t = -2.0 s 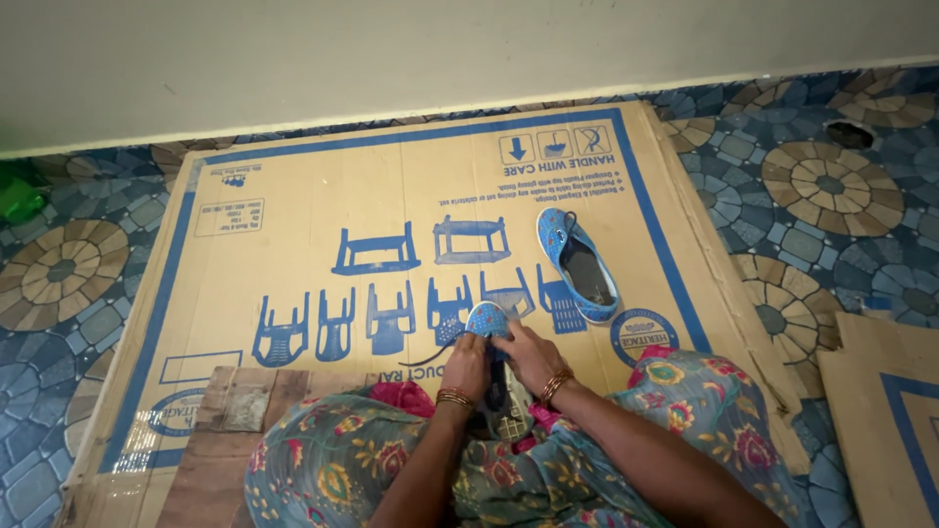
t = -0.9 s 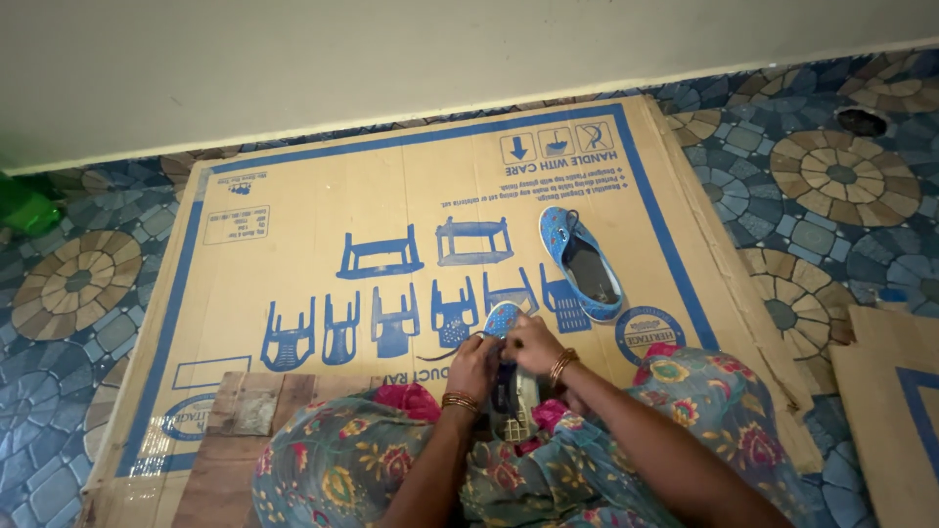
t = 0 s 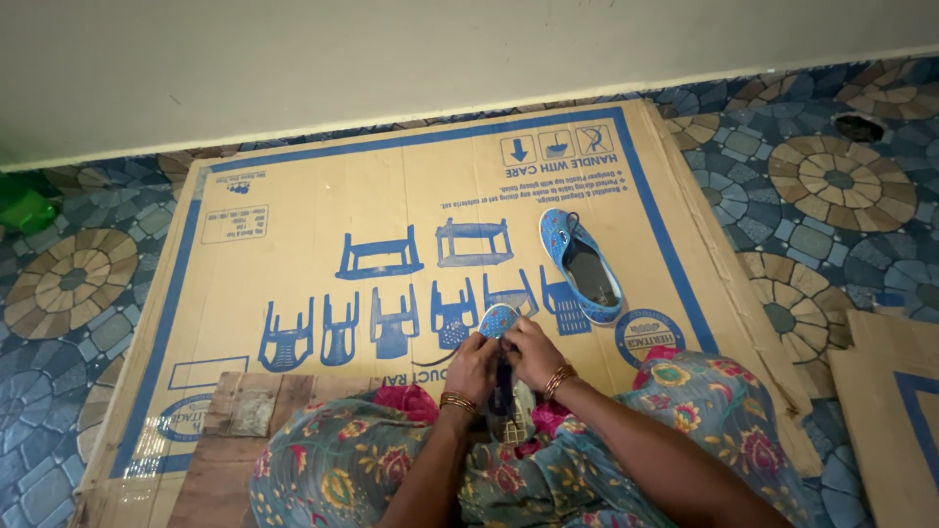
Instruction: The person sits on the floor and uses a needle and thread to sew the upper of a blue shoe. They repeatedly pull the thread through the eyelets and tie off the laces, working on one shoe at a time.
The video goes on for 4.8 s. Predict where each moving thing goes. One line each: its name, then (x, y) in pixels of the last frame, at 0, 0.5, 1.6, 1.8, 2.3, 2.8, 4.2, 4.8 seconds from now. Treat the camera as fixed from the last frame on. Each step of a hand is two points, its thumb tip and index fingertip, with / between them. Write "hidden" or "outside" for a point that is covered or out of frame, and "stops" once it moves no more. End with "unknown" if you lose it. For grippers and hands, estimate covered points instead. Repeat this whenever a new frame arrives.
dark shoelace: (442, 361) (444, 361) (492, 380) (493, 398) (498, 360) (508, 365) (511, 348) (547, 341)
left hand: (493, 354)/(496, 348) (493, 357)/(485, 338) (482, 355)/(492, 341) (490, 355)/(496, 341) (494, 359)/(490, 350) (488, 368)/(497, 346) (479, 370)/(487, 334) (478, 354)/(474, 338)
right hand: (509, 355)/(508, 347) (502, 353)/(511, 347) (492, 434)/(500, 437) (497, 483)/(486, 485) (512, 363)/(500, 343) (513, 366)/(514, 361) (549, 337)/(527, 340) (578, 294)/(580, 281)

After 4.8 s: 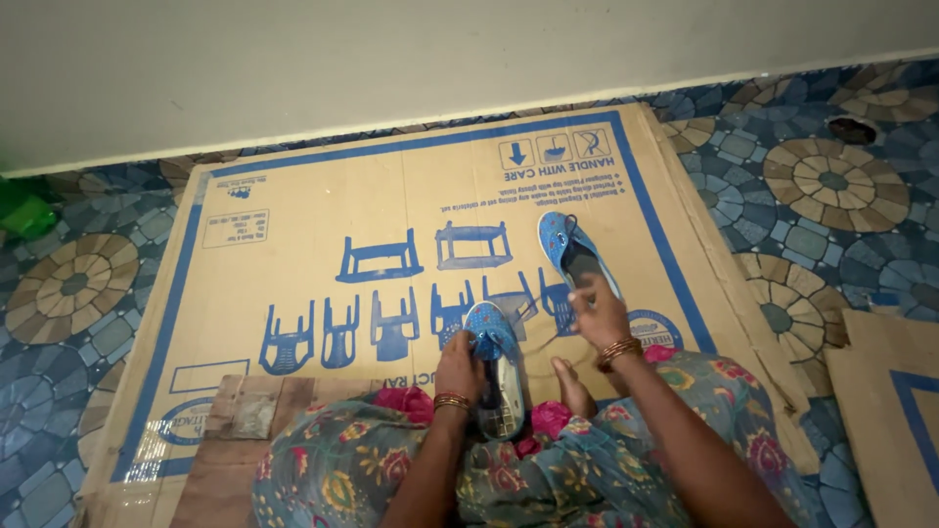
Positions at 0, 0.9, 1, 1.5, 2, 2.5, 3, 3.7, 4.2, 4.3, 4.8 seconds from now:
dark shoelace: (544, 343) (535, 307) (536, 307) (537, 306) (524, 332) (552, 341) (550, 320) (544, 324) (498, 354) stops
left hand: (476, 357)/(472, 341) (486, 358)/(486, 344) (487, 357)/(485, 345) (491, 361)/(489, 350) (485, 360)/(481, 348) (478, 360)/(476, 347) (495, 371)/(493, 363) (486, 351)/(490, 348) (486, 351)/(486, 342) (490, 353)/(489, 342) (490, 359)/(494, 345)
right hand: (575, 296)/(577, 284) (507, 348)/(510, 340) (508, 341)/(515, 345) (502, 348)/(515, 350) (522, 329)/(522, 327) (606, 269)/(597, 267) (510, 368)/(506, 342) (509, 364)/(512, 356) (507, 353)/(500, 342) (504, 351)/(498, 343) (502, 346)/(507, 344)

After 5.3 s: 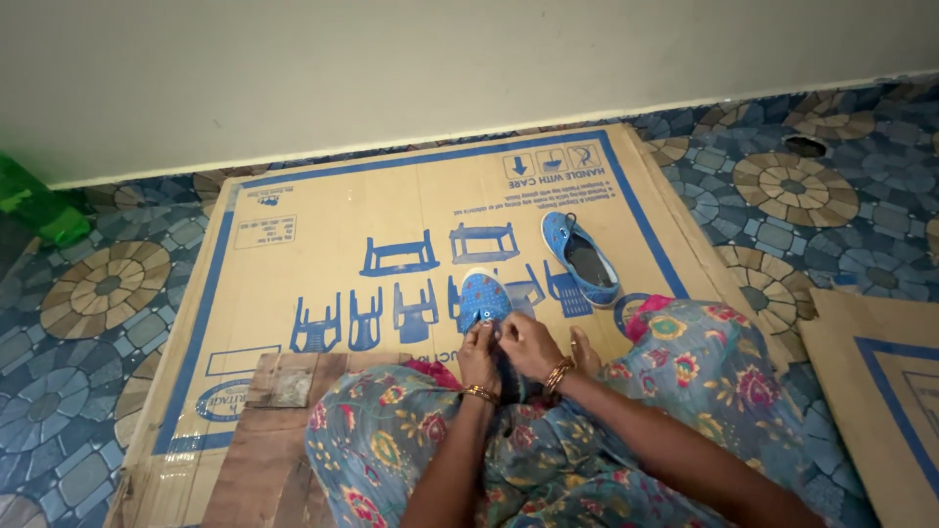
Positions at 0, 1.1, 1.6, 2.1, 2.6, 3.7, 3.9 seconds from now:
dark shoelace: (497, 333) (574, 306) (589, 302) (537, 314) (535, 307) (503, 333) (499, 331)
left hand: (485, 325)/(488, 324) (470, 322)/(471, 323) (485, 328)/(484, 318) (489, 318)/(496, 308) (474, 308)/(486, 310) (503, 335)/(499, 312) (499, 331)/(493, 316)
right hand: (502, 332)/(506, 333) (615, 275)/(620, 264) (588, 285)/(575, 266) (564, 296)/(550, 290) (581, 305)/(569, 303) (528, 353)/(505, 324) (503, 342)/(491, 323)

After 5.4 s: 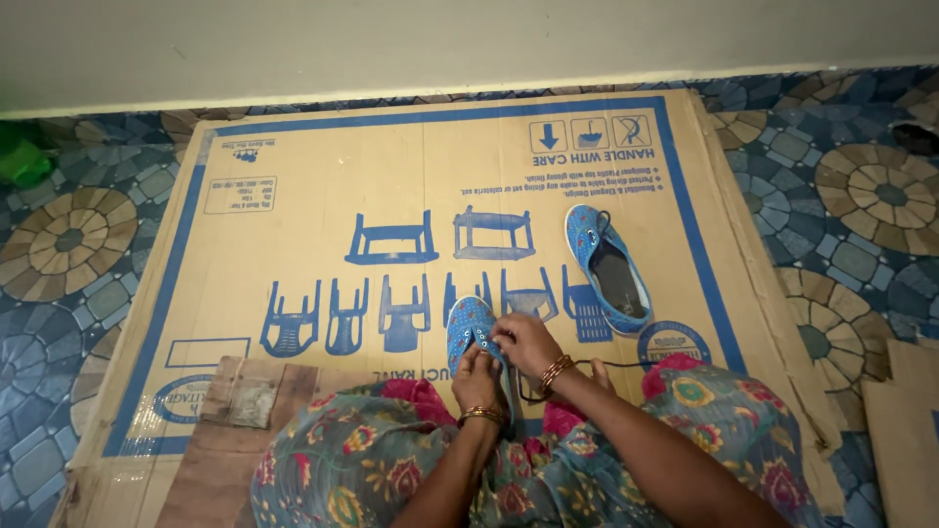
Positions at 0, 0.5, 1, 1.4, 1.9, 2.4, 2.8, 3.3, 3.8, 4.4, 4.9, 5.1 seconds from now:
blue patterned canvas shoe: (481, 364) (481, 364) (480, 363) (481, 363) (481, 364) (480, 364) (478, 367) (482, 366) (482, 364) (495, 367) stops
dark shoelace: (584, 362) (582, 359) (581, 358) (582, 360) (581, 357) (579, 358) (580, 359) (564, 358) (560, 346) stops
left hand: (485, 352)/(484, 341) (486, 350)/(485, 342) (487, 351)/(486, 346) (488, 352)/(487, 346) (484, 351)/(484, 339) (486, 355)/(480, 357) (466, 352)/(464, 352) (468, 357)/(462, 341) (458, 344)/(452, 341) (476, 352)/(474, 347) stops
right hand: (497, 338)/(496, 335) (496, 340)/(497, 336) (498, 339)/(498, 336) (498, 340)/(496, 337) (497, 340)/(491, 341) (494, 341)/(488, 337) (483, 355)/(479, 351) (478, 382)/(477, 377) (485, 355)/(483, 352) (490, 355)/(490, 349) stops

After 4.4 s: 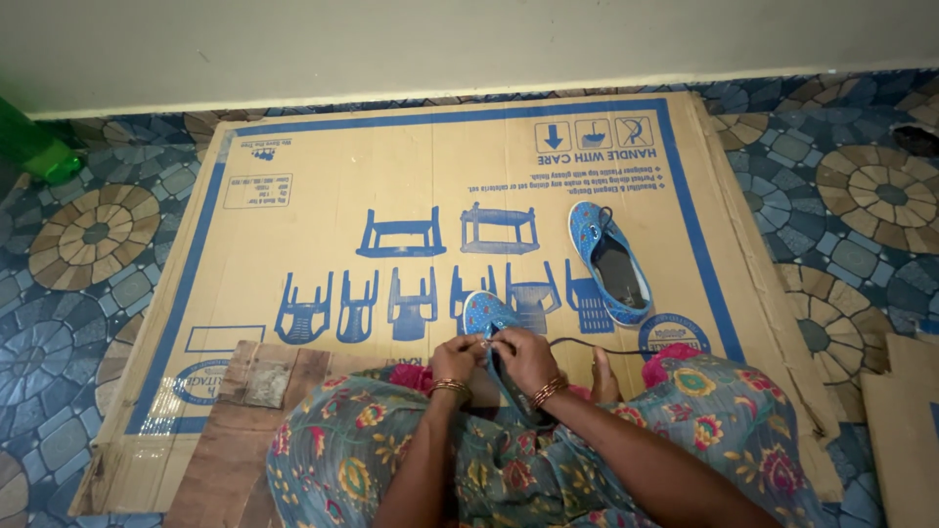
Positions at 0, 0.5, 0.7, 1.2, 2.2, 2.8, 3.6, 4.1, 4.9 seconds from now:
dark shoelace: (572, 339) (573, 336) (573, 337) (574, 337) (573, 336) (573, 337) (574, 335) (574, 336) (448, 322)
left hand: (483, 342)/(482, 338) (482, 346)/(483, 342) (481, 344)/(483, 343) (486, 347)/(485, 345) (484, 347)/(482, 340) (484, 349)/(485, 341) (483, 339)/(484, 336) (473, 334)/(469, 334) (411, 320)/(406, 318)
right hand: (496, 343)/(496, 338) (498, 344)/(499, 338) (498, 344)/(499, 340) (501, 345)/(503, 343) (502, 343)/(502, 341) (499, 344)/(501, 342) (499, 339)/(497, 338) (514, 326)/(516, 316) (530, 331)/(532, 322)

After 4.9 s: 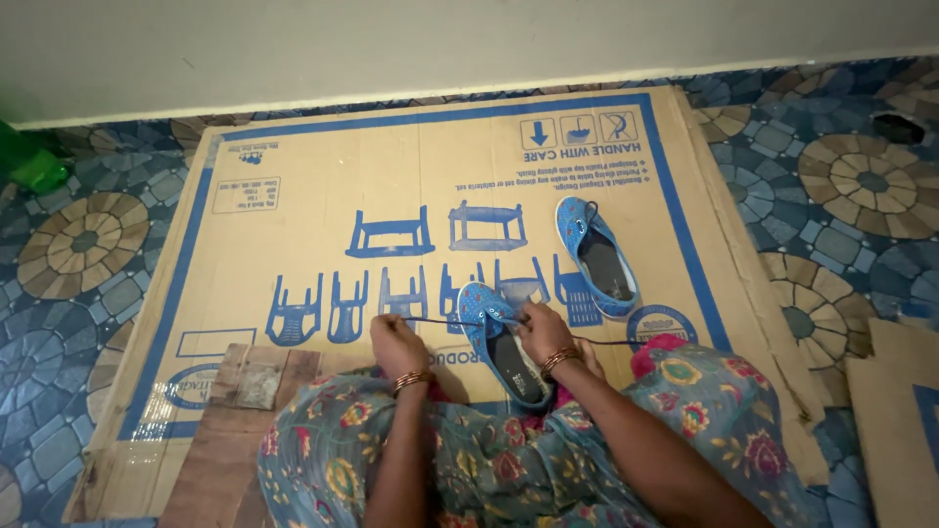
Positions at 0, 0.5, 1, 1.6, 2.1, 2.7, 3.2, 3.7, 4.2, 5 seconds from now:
blue patterned canvas shoe: (503, 348) (505, 350) (507, 354) (481, 340) (460, 336) (460, 336) (479, 339) (488, 339) stops
dark shoelace: (440, 321) (487, 327) (515, 327) (539, 310) (550, 333) (594, 350) (610, 345) stops
left hand: (403, 320)/(398, 318) (477, 332)/(478, 331) (480, 333)/(479, 329) (465, 323)/(467, 308) (468, 321)/(461, 318) (467, 314)/(464, 304) (486, 328)/(489, 318) (503, 335)/(504, 329) stops
right hand: (521, 328)/(524, 318) (520, 328)/(524, 321) (525, 325)/(522, 323) (576, 307)/(569, 306) (584, 322)/(583, 319) (516, 352)/(513, 349) (513, 318)/(511, 310) (517, 314)/(518, 311) stops

